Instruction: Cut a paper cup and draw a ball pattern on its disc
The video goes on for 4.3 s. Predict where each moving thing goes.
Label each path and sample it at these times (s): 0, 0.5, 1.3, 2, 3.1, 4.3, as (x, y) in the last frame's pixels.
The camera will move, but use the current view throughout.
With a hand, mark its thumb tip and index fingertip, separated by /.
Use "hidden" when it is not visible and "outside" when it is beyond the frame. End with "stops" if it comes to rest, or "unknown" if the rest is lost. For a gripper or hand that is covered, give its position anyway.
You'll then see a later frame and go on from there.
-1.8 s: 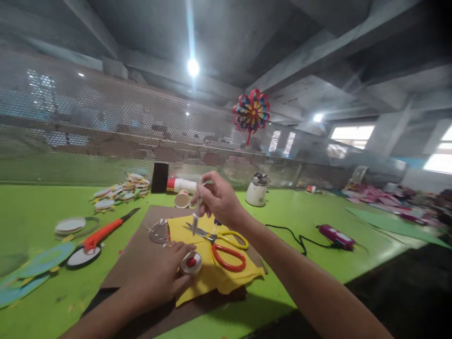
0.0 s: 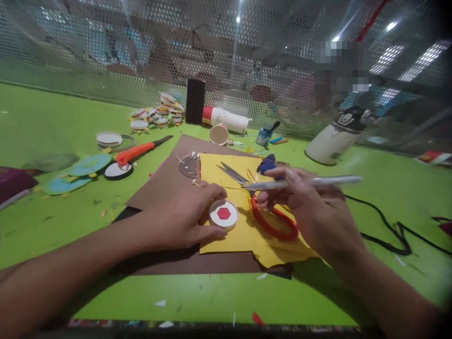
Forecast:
silver pen: (302, 184) (285, 213) (262, 227) (257, 228) (257, 226) (313, 195)
left hand: (224, 231)/(222, 204) (214, 226)/(212, 203) (219, 228)/(225, 181) (221, 228)/(229, 185) (221, 227)/(228, 186) (214, 234)/(220, 223)
right hand: (289, 172)/(269, 175) (261, 203)/(250, 198) (245, 226)/(231, 215) (242, 232)/(230, 211) (248, 228)/(229, 207) (269, 186)/(266, 192)

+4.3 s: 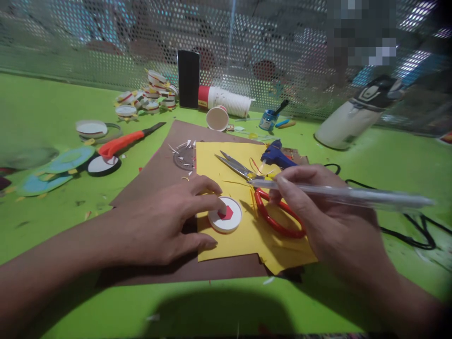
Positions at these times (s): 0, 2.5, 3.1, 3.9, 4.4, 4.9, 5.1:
silver pen: (339, 194) (317, 207) (312, 206) (279, 179) (273, 185) (267, 178) (264, 179)
left hand: (214, 236)/(220, 223) (215, 255)/(230, 218) (221, 254)/(223, 219) (212, 248)/(227, 224) (210, 250)/(229, 219) (213, 239)/(225, 221) (213, 238)/(227, 220)
right hand: (279, 181)/(275, 189) (260, 204)/(259, 212) (258, 204)/(257, 210) (235, 195)/(235, 209) (234, 198)/(232, 213) (229, 194)/(230, 213) (227, 196)/(228, 213)

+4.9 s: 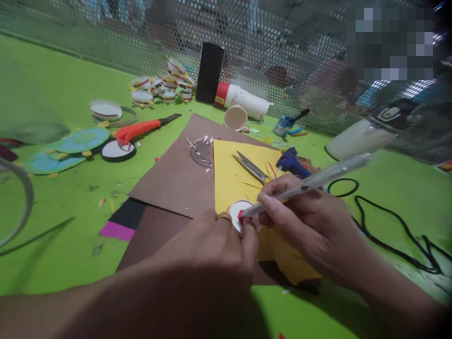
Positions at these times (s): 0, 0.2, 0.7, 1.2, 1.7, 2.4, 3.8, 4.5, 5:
left hand: (232, 242)/(243, 224) (233, 241)/(245, 223) (235, 242)/(247, 222) (231, 244)/(245, 222) (228, 245)/(247, 220) (228, 245)/(239, 234) (226, 247)/(245, 222) stops

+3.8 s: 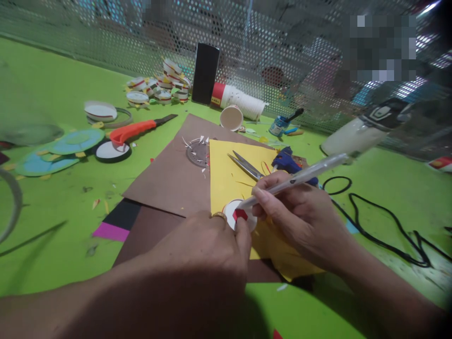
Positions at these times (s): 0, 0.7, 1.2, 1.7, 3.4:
silver pen: (292, 182) (294, 182) (298, 184) (301, 184) (309, 190)
left hand: (222, 246)/(241, 221) (223, 248)/(241, 219) (220, 246)/(239, 222) (225, 244)/(241, 222) (224, 243)/(234, 234)
right hand: (256, 191)/(254, 212) (256, 190)/(255, 208) (261, 192)/(260, 211) (261, 192)/(260, 210) (269, 198)/(273, 222)

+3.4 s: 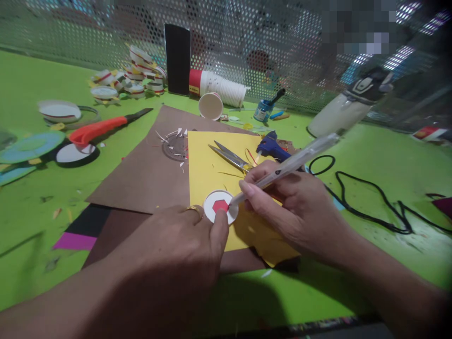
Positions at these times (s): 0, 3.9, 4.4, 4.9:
silver pen: (284, 171) (290, 181) (308, 168) (296, 191)
right hand: (243, 185)/(251, 209) (242, 196)/(249, 219) (253, 185)/(255, 202) (241, 206)/(239, 218)

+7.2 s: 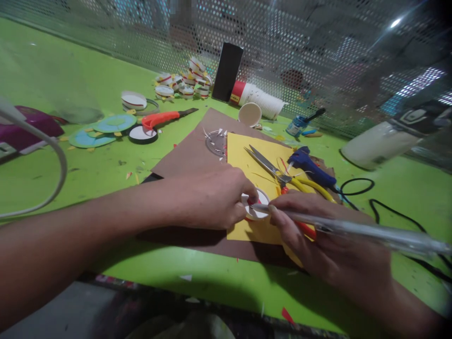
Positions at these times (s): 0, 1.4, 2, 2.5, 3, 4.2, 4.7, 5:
silver pen: (346, 228) (353, 226) (357, 216) (351, 217) (350, 216) (353, 209) (370, 206) (351, 209)
right hand: (277, 218)/(264, 214) (278, 218)/(272, 215) (282, 211)/(285, 214) (279, 210)/(277, 212) (281, 209)/(280, 213) (287, 206)/(285, 214) (290, 202)/(290, 211) (281, 204)/(282, 215)

